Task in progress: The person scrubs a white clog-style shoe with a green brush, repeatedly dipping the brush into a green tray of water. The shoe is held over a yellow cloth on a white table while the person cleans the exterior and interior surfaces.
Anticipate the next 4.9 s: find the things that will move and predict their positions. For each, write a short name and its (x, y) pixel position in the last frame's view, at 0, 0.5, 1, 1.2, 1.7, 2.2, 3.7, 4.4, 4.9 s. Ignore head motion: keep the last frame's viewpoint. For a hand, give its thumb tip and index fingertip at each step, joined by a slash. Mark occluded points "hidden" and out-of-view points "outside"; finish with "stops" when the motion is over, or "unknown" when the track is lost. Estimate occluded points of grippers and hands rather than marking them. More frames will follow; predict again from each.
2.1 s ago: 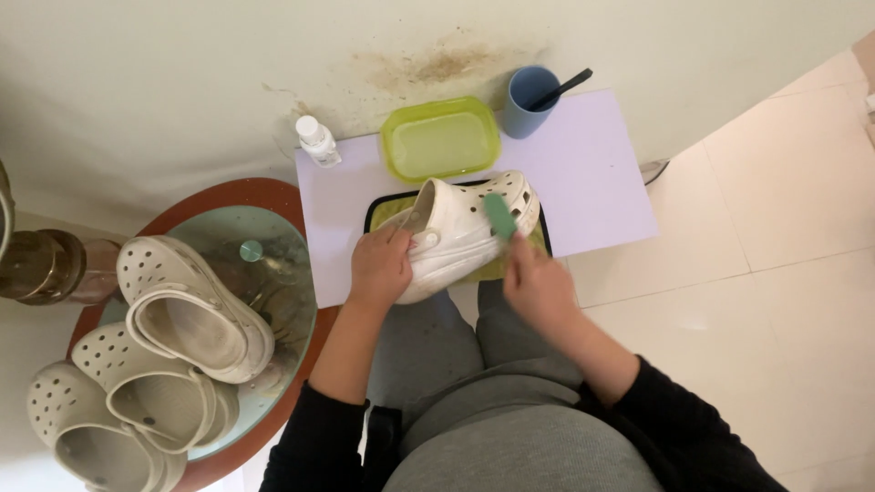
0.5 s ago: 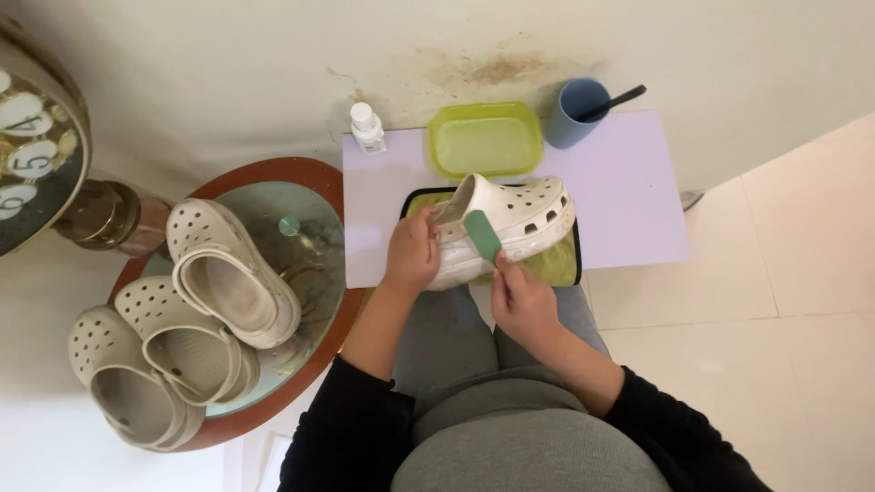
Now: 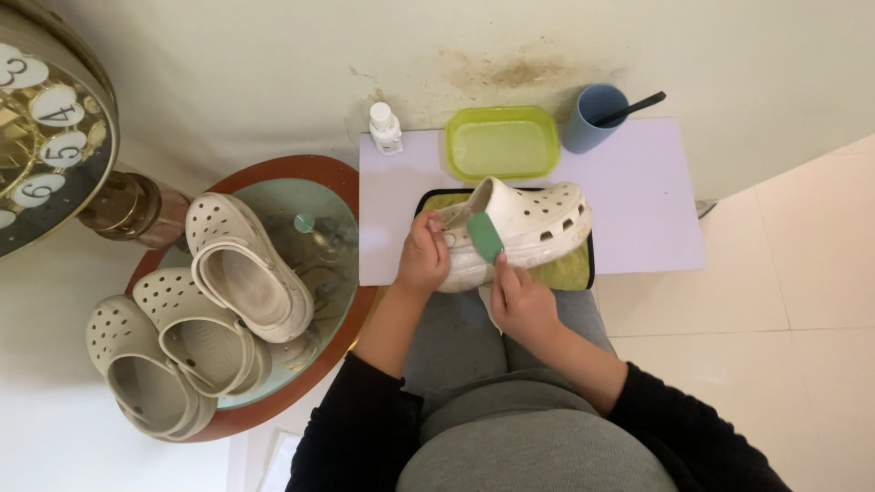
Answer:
green scrub brush: (492, 250) (504, 245) (520, 240) (490, 242) (481, 244) (528, 225) (462, 237) (512, 224) (517, 222)
left hand: (435, 231)/(435, 213) (434, 228)/(431, 209) (438, 235)/(436, 215) (434, 234)/(432, 217) (436, 236)/(434, 218) (464, 260)/(420, 218) stops
right hand: (499, 282)/(498, 258) (522, 273)/(517, 257) (542, 257)/(535, 246) (513, 261)/(503, 248) (506, 252)/(489, 245) (559, 230)/(543, 228) (489, 250)/(477, 236) (544, 233)/(526, 223) (543, 232)/(530, 222)

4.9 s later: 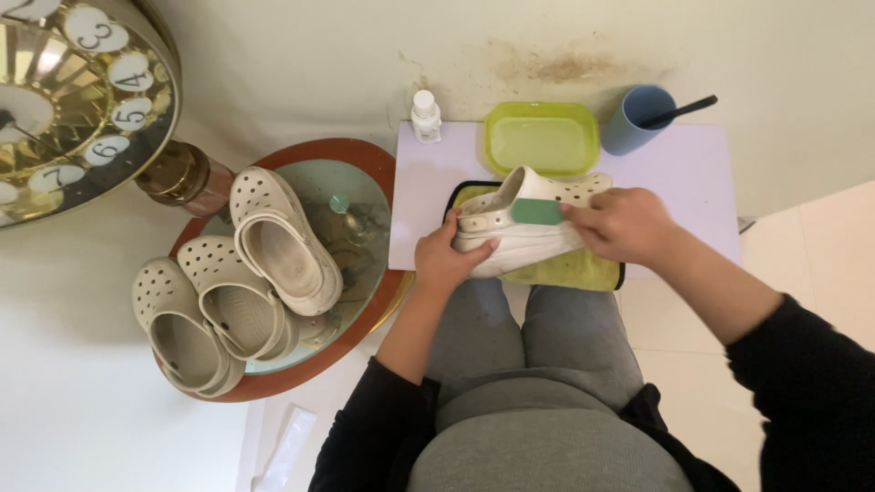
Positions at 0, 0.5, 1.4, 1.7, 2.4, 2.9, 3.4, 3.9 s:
green scrub brush: (554, 213) (509, 220) (493, 225) (548, 215) (553, 217) (563, 217) (553, 250) (587, 255)
right hand: (580, 224)/(567, 214) (538, 233)/(525, 223) (519, 233)/(507, 224) (575, 226)/(558, 216) (582, 224)/(571, 220) (587, 230)/(574, 220) (561, 276)/(559, 267) (589, 274)/(589, 279)

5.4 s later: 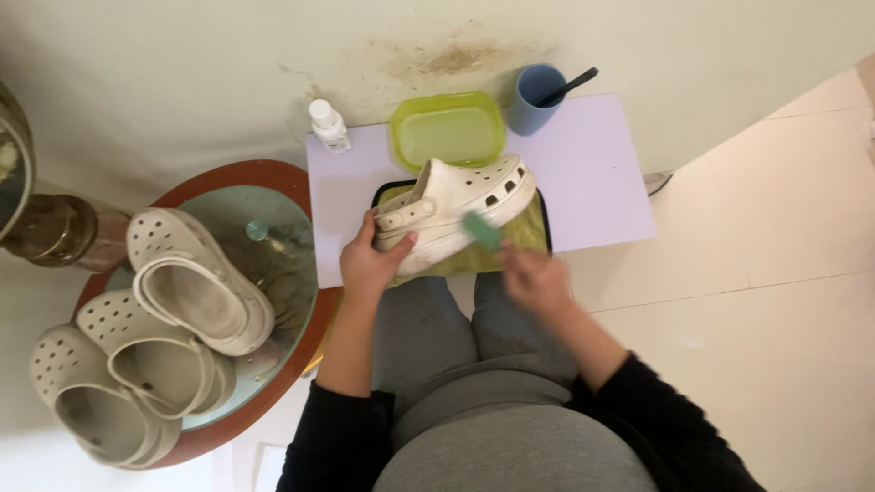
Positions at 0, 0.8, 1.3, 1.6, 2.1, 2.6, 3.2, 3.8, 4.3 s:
green scrub brush: (494, 241) (460, 270) (477, 263) (513, 235) (531, 215) (551, 202) (549, 200) (539, 225) (507, 234)
right hand: (507, 262)/(505, 259) (474, 291)/(469, 280) (486, 281)/(488, 280) (521, 258)/(520, 247) (535, 231)/(538, 233) (546, 218)/(550, 227) (550, 216)/(550, 224) (533, 250)/(529, 248) (508, 267)/(511, 245)

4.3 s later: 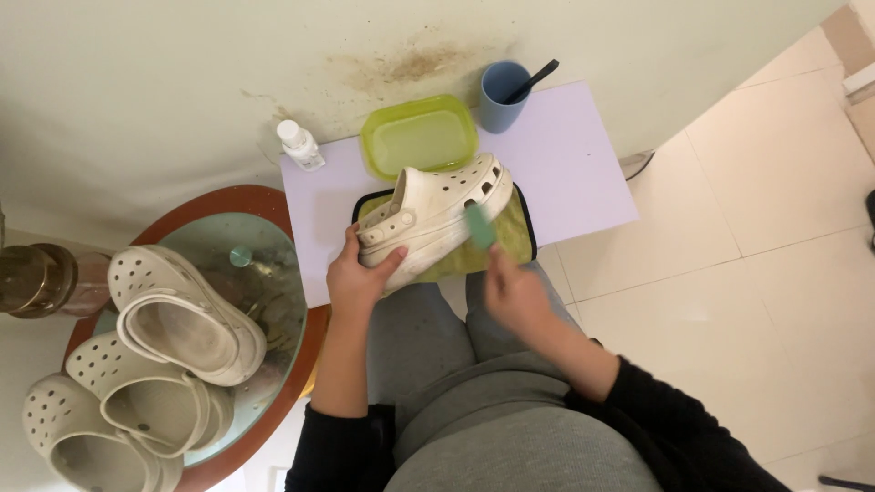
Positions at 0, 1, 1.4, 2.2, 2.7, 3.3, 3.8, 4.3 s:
white clog shoe: (433, 220) (432, 221) (438, 226) (456, 238) (455, 241) (454, 239) (447, 233) (456, 244)
green scrub brush: (487, 239) (452, 251) (474, 240) (517, 227) (500, 237) (482, 278) (462, 280) (576, 218)
left hand: (407, 250)/(357, 223) (404, 255)/(353, 225) (415, 265)/(363, 232) (438, 293)/(392, 266) (437, 295)/(393, 267) (434, 293)/(389, 261) (428, 282)/(379, 249) (435, 297)/(393, 268)
right hand: (491, 272)/(491, 250) (464, 278)/(461, 268) (483, 258)/(481, 250) (522, 254)/(523, 244) (503, 265)/(501, 256) (484, 304)/(485, 302) (465, 305)/(467, 303) (580, 235)/(579, 233)

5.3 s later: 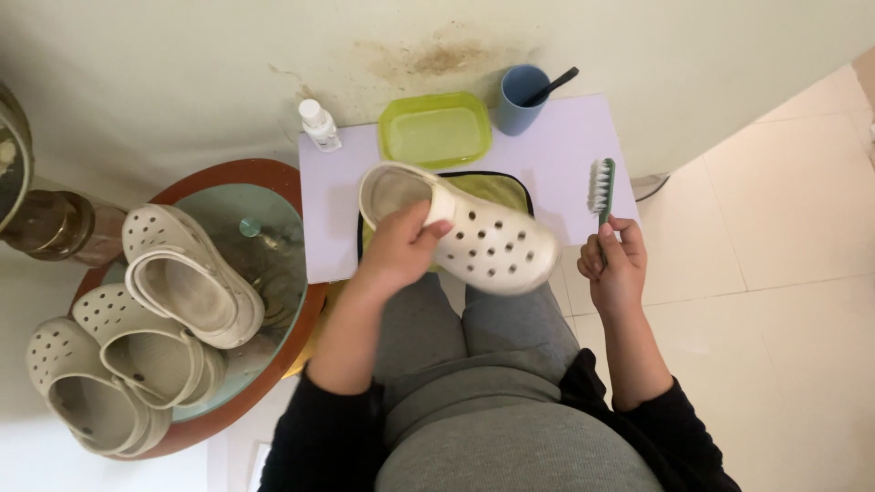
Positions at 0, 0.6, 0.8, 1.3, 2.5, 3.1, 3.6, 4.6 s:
white clog shoe: (461, 230) (451, 243) (440, 251) (444, 236) (446, 216) stops
green scrub brush: (604, 202) (524, 228) (527, 222) (480, 227) (548, 188) (447, 128) (440, 136) (446, 126)
left hand: (458, 224)/(431, 233) (409, 235)/(417, 235) (427, 228)/(438, 226) (414, 210)/(425, 207) (387, 257)/(355, 219) (384, 249)/(364, 219) (383, 245)/(362, 218) (379, 244)/(356, 220)
right hand: (609, 228)/(610, 225) (540, 258)/(543, 239) (532, 247)/(536, 232) (483, 249)/(489, 246) (542, 203)/(545, 209) (459, 138)/(461, 129) (455, 148)/(450, 140) (459, 127)/(462, 133)

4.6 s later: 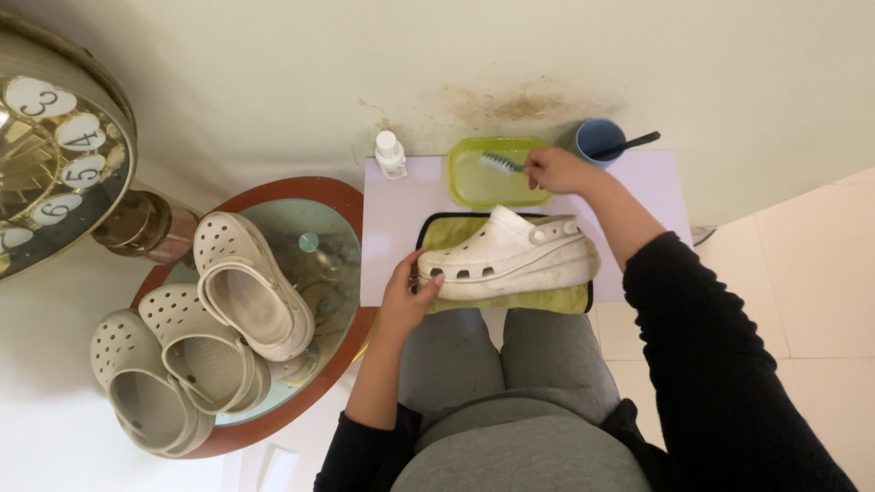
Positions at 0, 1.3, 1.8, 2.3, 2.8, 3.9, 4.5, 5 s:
green scrub brush: (514, 167) (524, 243) (523, 240) (492, 258) (493, 263) (473, 262) (475, 259) (491, 265)
left hand: (443, 280)/(421, 252) (457, 272)/(425, 246) (456, 268)/(423, 243) (463, 278)/(420, 247) stops
right hand: (528, 170)/(529, 176) (524, 276)/(529, 261) (522, 273)/(528, 256) (493, 294)/(494, 283) (496, 287)/(495, 277) (488, 281)/(484, 276) (485, 282)/(483, 274) (503, 282)/(500, 269)

